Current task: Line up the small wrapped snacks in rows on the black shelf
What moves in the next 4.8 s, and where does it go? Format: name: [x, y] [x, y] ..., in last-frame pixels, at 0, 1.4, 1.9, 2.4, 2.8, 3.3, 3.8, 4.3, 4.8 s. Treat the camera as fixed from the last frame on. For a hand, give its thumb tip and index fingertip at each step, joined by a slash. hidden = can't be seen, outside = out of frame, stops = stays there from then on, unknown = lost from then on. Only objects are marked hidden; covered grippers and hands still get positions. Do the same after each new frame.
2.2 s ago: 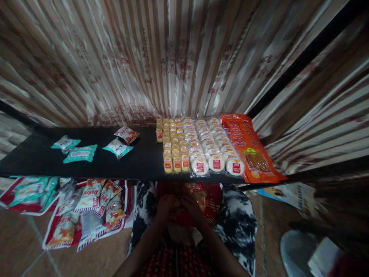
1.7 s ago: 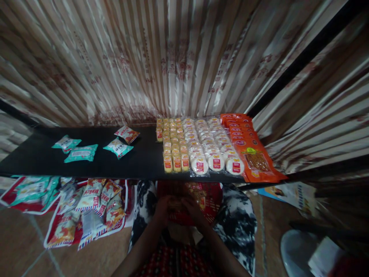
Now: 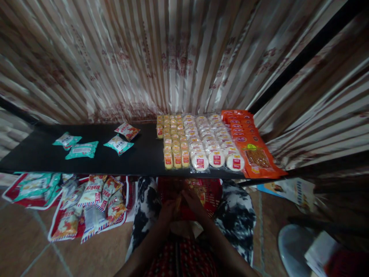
small yellow wrapped cake with red label: [178, 203] [175, 207] [175, 207] [175, 204] [174, 201] [175, 197] [174, 197] [173, 198] [172, 195]
left hand: [175, 204]/[179, 204] [173, 202]/[178, 204] [173, 202]/[177, 204] [169, 197]/[172, 198] [169, 196]/[168, 193] [169, 196]/[170, 195] [169, 195]/[172, 196] stops
right hand: [182, 190]/[180, 196] [180, 194]/[178, 196] [179, 196]/[177, 200] [182, 197]/[180, 200] [182, 197]/[183, 205] [182, 198]/[180, 200] [181, 200]/[179, 204] [180, 203]/[178, 202] [177, 202]/[176, 200]

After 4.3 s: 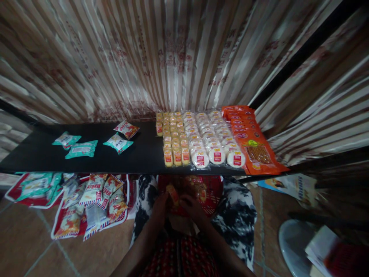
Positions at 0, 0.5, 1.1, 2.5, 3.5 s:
small yellow wrapped cake with red label: [174, 195] [172, 192] [165, 186] [152, 161] [154, 146]
left hand: [168, 192]/[172, 197] [167, 191]/[170, 196] [160, 185]/[163, 189] [149, 163]/[149, 161] [155, 152]/[152, 146]
right hand: [180, 200]/[178, 200] [178, 200]/[176, 197] [173, 193]/[169, 191] [156, 176]/[154, 163] [154, 155]/[152, 150]

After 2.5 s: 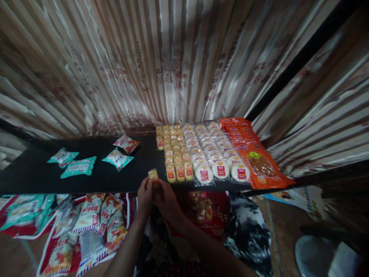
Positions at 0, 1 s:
small yellow wrapped cake with red label: [154, 178] [155, 161]
left hand: [150, 180]/[151, 177] [156, 167]/[153, 161]
right hand: [158, 195]/[156, 181] [155, 171]/[152, 165]

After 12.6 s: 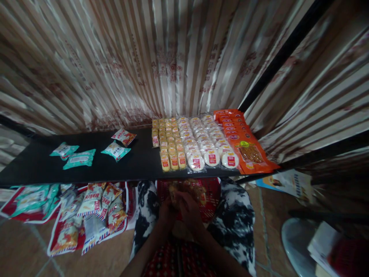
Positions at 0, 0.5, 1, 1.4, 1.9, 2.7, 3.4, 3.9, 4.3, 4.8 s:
small yellow wrapped cake with red label: [174, 195] [176, 194] [177, 193] [178, 192] [179, 192] [178, 191] [167, 184] [154, 172] [150, 166] [150, 159]
right hand: [181, 199]/[175, 195] [184, 201]/[178, 195] [185, 200]/[180, 195] [184, 199]/[181, 194] [183, 199]/[182, 193] [183, 201]/[182, 194] [174, 193]/[171, 185] [161, 186]/[158, 176] [155, 181]/[152, 169] [150, 171]/[152, 162]

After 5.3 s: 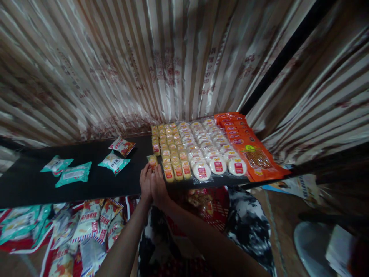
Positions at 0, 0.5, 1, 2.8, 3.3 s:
small yellow wrapped cake with red label: [153, 163] [155, 158] [154, 155] stops
right hand: [151, 176]/[150, 167] [153, 171]/[153, 163] [153, 169]/[152, 160] unknown

